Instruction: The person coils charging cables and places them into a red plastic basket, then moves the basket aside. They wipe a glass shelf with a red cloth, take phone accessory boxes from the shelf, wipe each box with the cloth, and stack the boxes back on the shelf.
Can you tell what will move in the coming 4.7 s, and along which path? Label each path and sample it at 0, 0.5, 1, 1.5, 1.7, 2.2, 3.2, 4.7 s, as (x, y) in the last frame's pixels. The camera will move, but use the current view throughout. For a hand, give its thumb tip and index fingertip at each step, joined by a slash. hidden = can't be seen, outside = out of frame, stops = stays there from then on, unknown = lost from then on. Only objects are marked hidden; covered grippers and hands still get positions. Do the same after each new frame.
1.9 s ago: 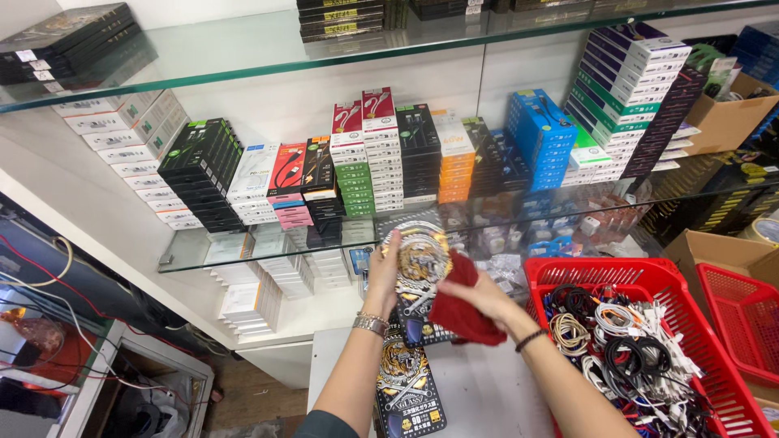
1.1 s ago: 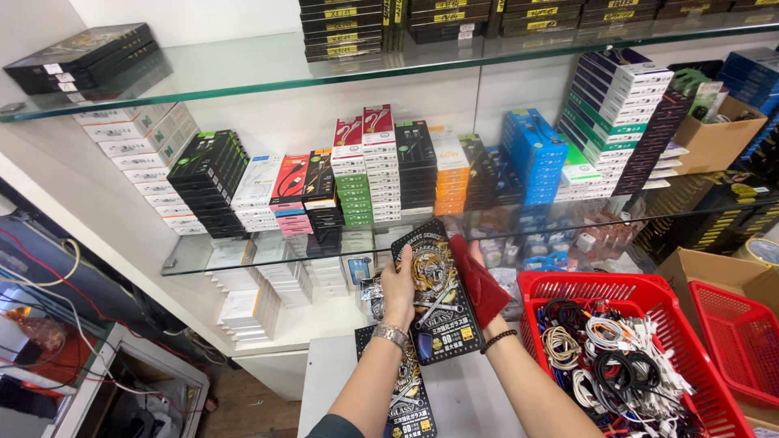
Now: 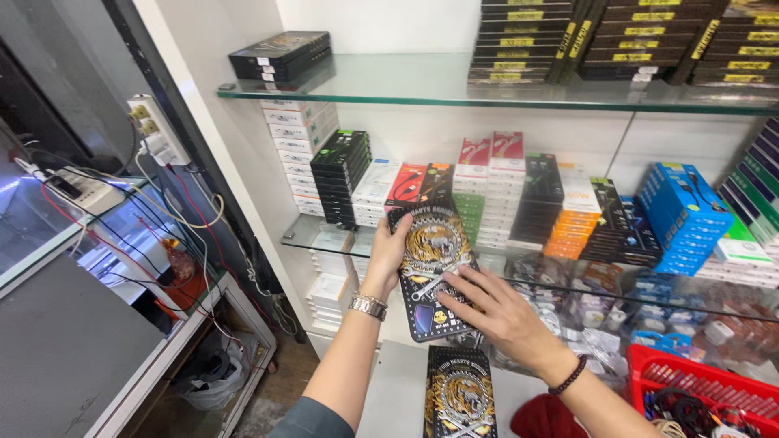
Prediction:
red cloth: (544, 420) (544, 420) (544, 420) (544, 420) (544, 420) outside (564, 310) (513, 328)
black tiger-print screen protector box: (436, 270) (356, 85) (336, 58) (330, 65) stops
black tiger-print screen protector box: (460, 397) (460, 397) (460, 397) (460, 397) (460, 397) (465, 401) (511, 377) (464, 303)
left hand: (408, 212)/(407, 206) (303, 98)/(308, 91) (319, 77)/(314, 83) (326, 111)/(320, 93) (399, 208)/(398, 194) (466, 386)/(423, 349) (511, 337)/(511, 335) (434, 284)/(454, 286)
right hand: (476, 313)/(439, 290) (378, 113)/(354, 86) (346, 79)/(357, 84) (361, 117)/(362, 107) (451, 205)/(450, 205) outside/(538, 403) (561, 304)/(561, 296) (493, 350)/(514, 321)

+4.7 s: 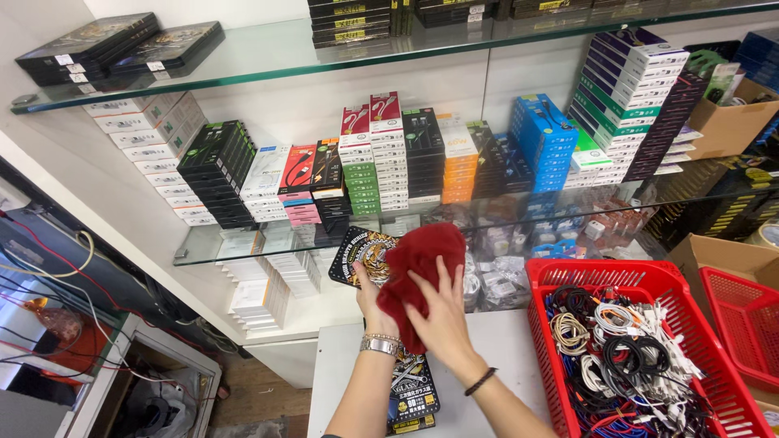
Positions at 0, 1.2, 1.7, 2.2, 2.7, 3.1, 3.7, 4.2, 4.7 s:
red cloth: (422, 274) (434, 335) (434, 335) (434, 335) (434, 335) (434, 335) (472, 355) (396, 329) (428, 279)
black tiger-print screen protector box: (375, 265) (301, 198) (146, 48) (146, 31) (152, 39) stops
black tiger-print screen protector box: (411, 383) (411, 383) (411, 383) (411, 383) (411, 383) (411, 383) (396, 359) (405, 343) (411, 329)
left hand: (349, 255)/(370, 252) (295, 204)/(261, 184) (122, 54)/(115, 61) (130, 49)/(126, 39) (133, 77)/(127, 55) (338, 212)/(342, 206) (406, 335)/(359, 324) (375, 306)/(389, 294) (429, 309)/(426, 310)
right hand: (417, 299)/(428, 268) (349, 220)/(348, 187) (189, 48)/(209, 33) (180, 60)/(195, 40) (169, 70)/(166, 51) (355, 189)/(354, 186) (441, 372)/(463, 331) (401, 352)/(397, 315) (445, 267)/(447, 260)

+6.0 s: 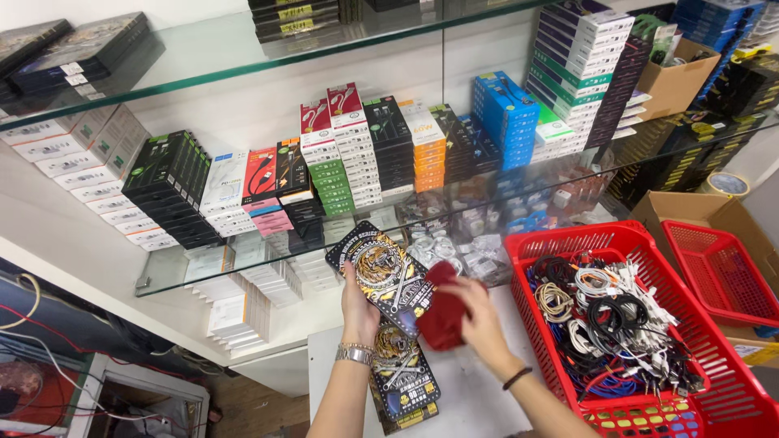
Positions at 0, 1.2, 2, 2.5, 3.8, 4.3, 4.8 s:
red cloth: (443, 310) hidden hidden hidden (470, 347) (387, 301) (390, 256)
black tiger-print screen protector box: (383, 275) (277, 230) (7, 20) (13, 1) hidden hidden (60, 49)
black tiger-print screen protector box: (399, 369) (399, 369) hidden hidden (391, 352) (390, 326) (390, 316)
left hand: (350, 259)/(375, 252) (278, 233)/(255, 218) (13, 43)/outside (80, 79)/(60, 47) (382, 328)/(358, 333) (357, 282)/(381, 273) (395, 279)/(393, 276)
right hand: (459, 299)/(445, 278) (334, 258)/(329, 231) (102, 23)/(120, 31) (150, 53)/(123, 18) (471, 380)/(454, 326) (384, 348)/(378, 311) (396, 252)/(395, 234)

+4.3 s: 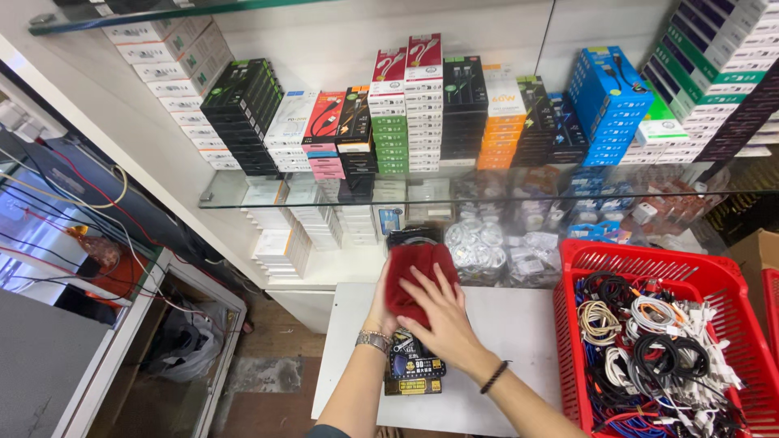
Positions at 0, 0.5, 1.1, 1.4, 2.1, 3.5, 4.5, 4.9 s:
red cloth: (419, 280) (434, 234) (427, 250) (439, 246) (462, 274) (456, 242) (440, 301) (440, 301)
black tiger-print screen protector box: (416, 304) (417, 297) (409, 258) (414, 234) (421, 264) (447, 299) (303, 88) outside
left hand: (393, 252)/(420, 250) (432, 260)/(431, 256) (391, 219)/(412, 219) (406, 216)/(423, 213) (382, 225)/(394, 230) (413, 236)/(420, 228) (287, 141)/(272, 121) outside
right hand: (404, 324)/(408, 286) (441, 233)/(445, 213) (426, 268)/(434, 236) (422, 265)/(424, 233) (444, 254)/(451, 240) (427, 255)/(426, 219) (346, 113)/(347, 89) outside

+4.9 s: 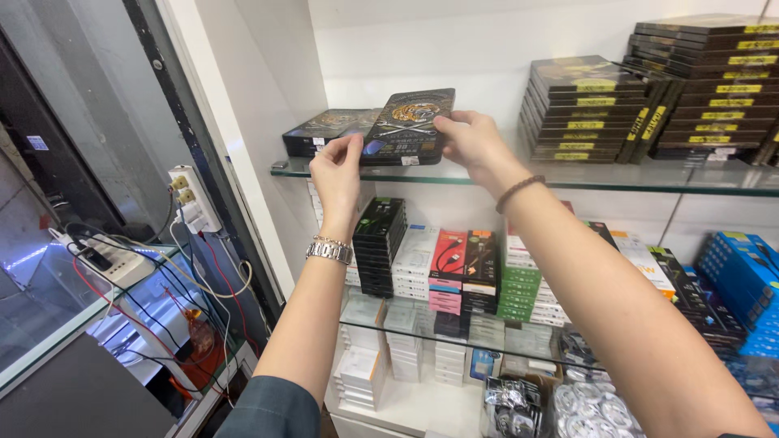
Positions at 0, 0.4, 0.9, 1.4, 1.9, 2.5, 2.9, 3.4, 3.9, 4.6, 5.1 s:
black tiger-print screen protector box: (409, 125) (390, 120) (387, 118) stops
black tiger-print screen protector box: outside outside outside outside outside outside outside outside outside (609, 434) (584, 410)
left hand: (360, 135)/(362, 134) (354, 122)/(350, 119) (364, 137)/(352, 129) (361, 155)/(337, 125) (512, 398)/(489, 381) outside outside outside (529, 394)/(534, 394) (563, 380)/(535, 376) (522, 361)/(511, 354)
right hand: (436, 120)/(443, 116) (409, 116)/(408, 121) (398, 140)/(414, 117) (434, 140)/(438, 120) (553, 353)/(543, 351) outside outside/(577, 429) (645, 422)/(643, 402) outside/(606, 436) (617, 415)/(586, 405) outside/(613, 408)

